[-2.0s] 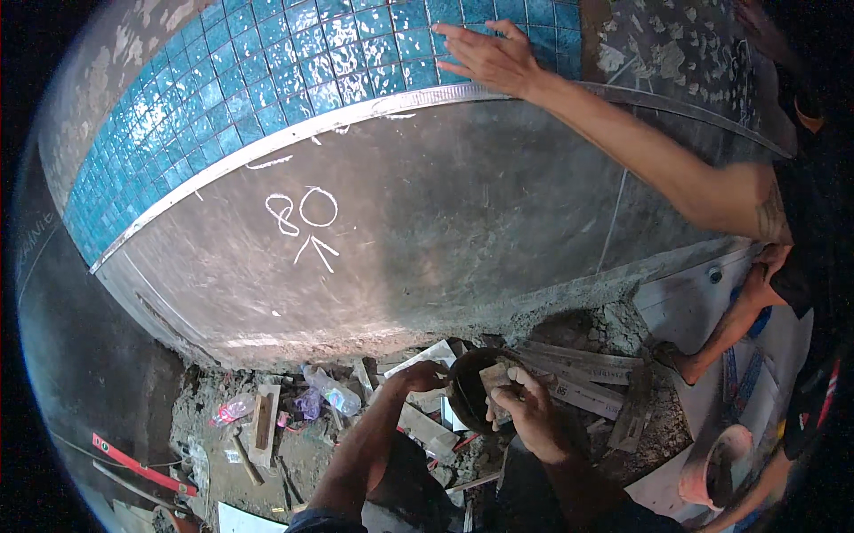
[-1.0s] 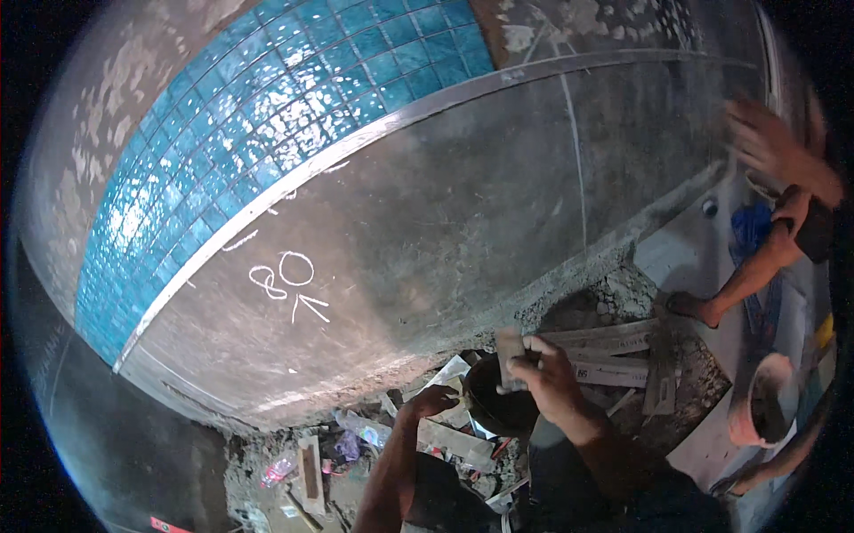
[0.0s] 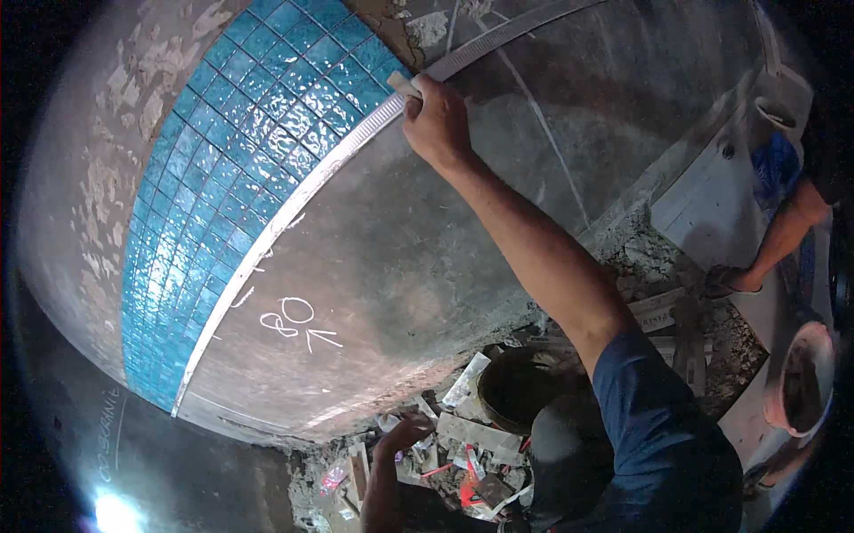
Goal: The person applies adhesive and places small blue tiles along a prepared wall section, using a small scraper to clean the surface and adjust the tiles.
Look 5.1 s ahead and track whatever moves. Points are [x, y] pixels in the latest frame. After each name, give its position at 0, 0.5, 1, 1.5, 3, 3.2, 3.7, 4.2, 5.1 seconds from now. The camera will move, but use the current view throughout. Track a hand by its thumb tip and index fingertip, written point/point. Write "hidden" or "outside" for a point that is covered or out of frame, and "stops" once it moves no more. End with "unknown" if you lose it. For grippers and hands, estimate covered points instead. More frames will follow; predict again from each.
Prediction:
small flat scraper: [403, 85] [378, 62] [366, 64] [374, 65] [412, 39] [397, 41] [385, 42] [393, 31] [396, 50]
left hand: [429, 432]/[433, 425] [432, 428]/[437, 423] [438, 426]/[438, 415] [444, 419]/[447, 410] [399, 85]/[379, 52] [397, 87]/[375, 55] [399, 84]/[379, 53] [399, 87]/[379, 50] [497, 413]/[501, 395]
right hand: [407, 97]/[412, 90] [384, 73]/[390, 70] [373, 75]/[381, 75] [382, 74]/[387, 73] [412, 43]/[422, 47] [398, 46]/[411, 52] [386, 43]/[394, 45] [397, 38]/[404, 39] [387, 70]/[394, 39]

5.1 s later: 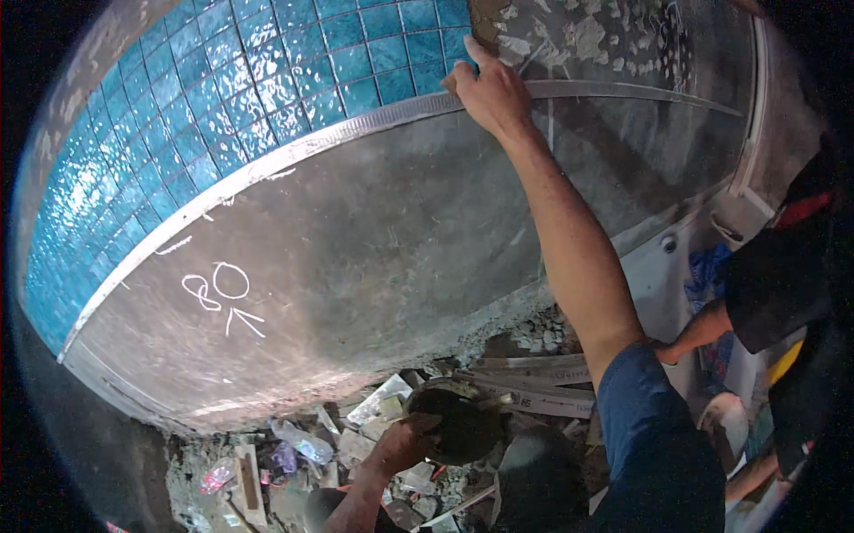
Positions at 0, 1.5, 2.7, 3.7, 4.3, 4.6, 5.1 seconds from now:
small flat scraper: [475, 51] [455, 397] [456, 400] [468, 368] [377, 213] [342, 31] outside
left hand: [434, 440]/[439, 422] [428, 448]/[431, 427] [427, 447]/[431, 427] [426, 449]/[430, 430] [426, 436]/[430, 419] [394, 388]/[394, 372] [293, 85]/[276, 47]
right hand: [461, 64]/[475, 40] [445, 389]/[455, 389] [449, 386]/[460, 390] [466, 357]/[459, 349] [375, 227]/[381, 226] [342, 37]/[349, 26] outside

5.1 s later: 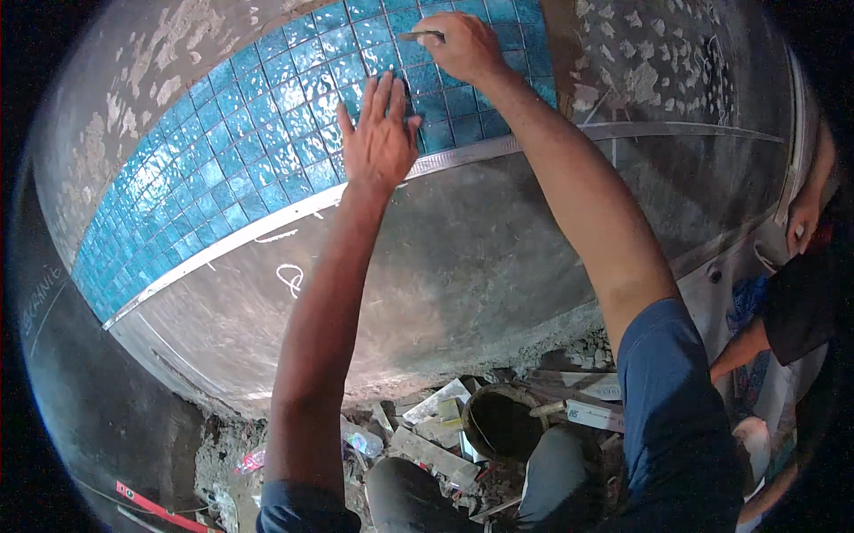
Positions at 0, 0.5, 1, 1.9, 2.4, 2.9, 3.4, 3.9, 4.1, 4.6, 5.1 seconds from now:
small flat scraper: [416, 36] [412, 37] [411, 36] [404, 36] [410, 53] [408, 58] [411, 61] [404, 38] [400, 41] [416, 36] [404, 47]
left hand: [412, 115]/[398, 80] [419, 96]/[401, 60] [416, 96]/[399, 61] [413, 102]/[391, 66] [403, 99]/[382, 65] [399, 102]/[380, 66] [399, 101]/[382, 66] [399, 102]/[381, 65] [398, 102]/[379, 66] [394, 95]/[374, 62] [383, 81]/[366, 49]
right hand: [419, 36]/[417, 28] [421, 34]/[417, 30] [421, 33]/[418, 30] [407, 38]/[407, 34] [408, 56]/[416, 59] [410, 64]/[414, 66] [410, 61]/[413, 59] [405, 38]/[401, 32] [402, 40]/[399, 35] [410, 41]/[418, 43] [402, 54]/[408, 56]

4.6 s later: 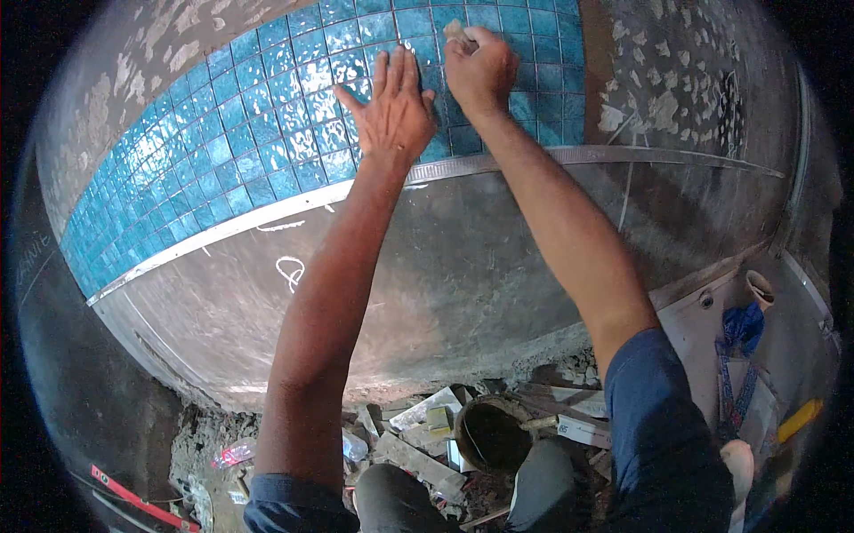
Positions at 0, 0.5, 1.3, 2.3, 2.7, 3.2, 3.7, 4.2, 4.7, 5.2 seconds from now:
small flat scraper: [458, 33] [443, 43] [448, 63] [454, 62] [448, 67] [451, 64] [480, 47] [478, 46] [485, 71] [463, 40]
left hand: [425, 90]/[409, 53] [416, 74]/[402, 39] [409, 93]/[404, 56] [404, 109]/[396, 70] [411, 106]/[406, 70] [415, 106]/[408, 69] [445, 94]/[441, 59] unknown
right hand: [452, 37]/[458, 41] [440, 49]/[445, 52] [445, 67]/[450, 69] [454, 70]/[452, 66] [450, 70]/[449, 67] [455, 66]/[457, 70] [477, 46]/[481, 51] [475, 46]/[479, 48] [482, 69]/[482, 74] [465, 44]/[461, 35]

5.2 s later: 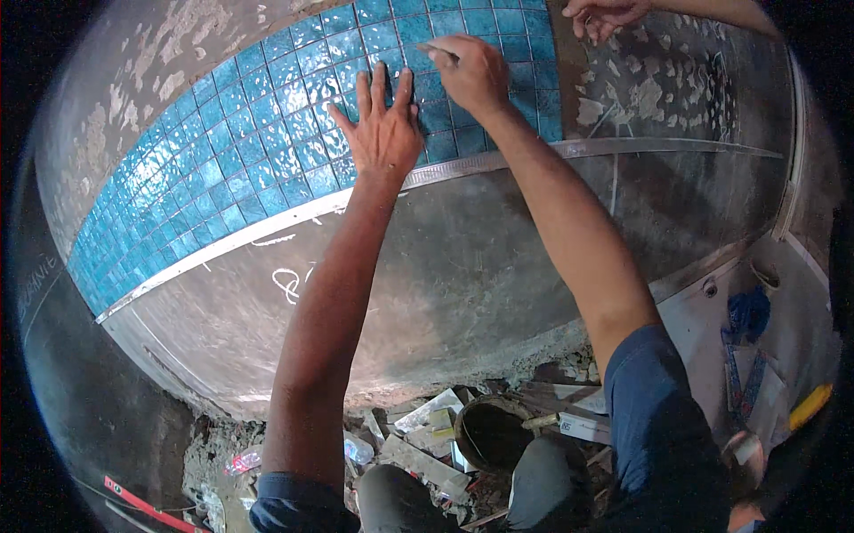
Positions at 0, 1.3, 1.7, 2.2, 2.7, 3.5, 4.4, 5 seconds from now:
small flat scraper: [431, 48] [433, 42] [431, 40] [453, 71] [458, 70] [494, 53] [555, 396] [541, 148]
left hand: [411, 107]/[410, 73] [413, 106]/[412, 70] [414, 107]/[412, 71] [402, 114]/[403, 77] [419, 99]/[407, 75] [441, 90]/[438, 59] [416, 479]/[413, 473] [449, 385]/[449, 367]
right hand: [433, 53]/[429, 44] [434, 42]/[428, 37] [440, 38]/[430, 34] [458, 76]/[452, 68] [453, 74]/[455, 71] [489, 55]/[494, 57] [550, 397]/[547, 391] [536, 156]/[539, 148]

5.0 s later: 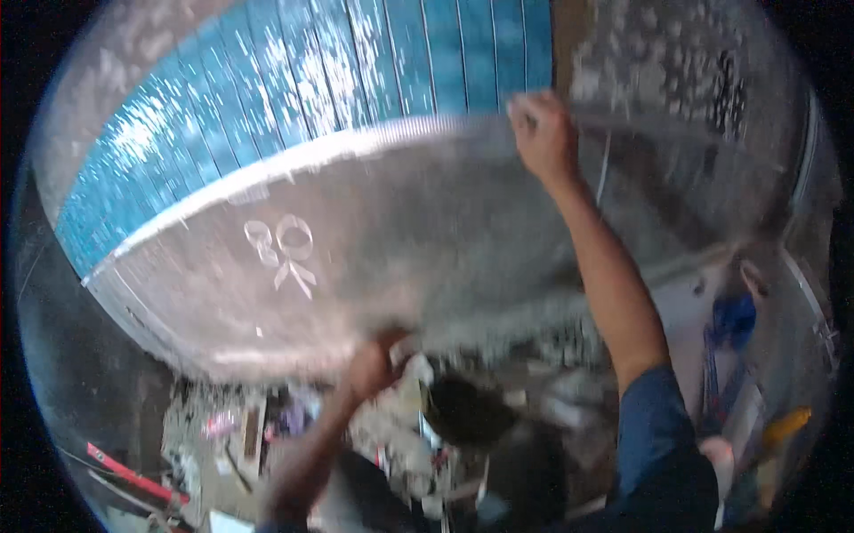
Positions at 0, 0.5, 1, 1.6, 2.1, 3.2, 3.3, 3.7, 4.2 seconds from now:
small flat scraper: [520, 109] [493, 54] [489, 40] [509, 110] hidden outside outside outside outside
left hand: [408, 354]/[410, 334] [401, 438]/[401, 428] [396, 434]/[395, 425] [331, 302]/[331, 290] [303, 529]/[298, 531] unknown
right hand: [514, 117]/[518, 109] [494, 56]/[490, 50] [486, 40]/[484, 34] [509, 112]/[509, 107] [570, 415]/[573, 412] outside outside outside outside

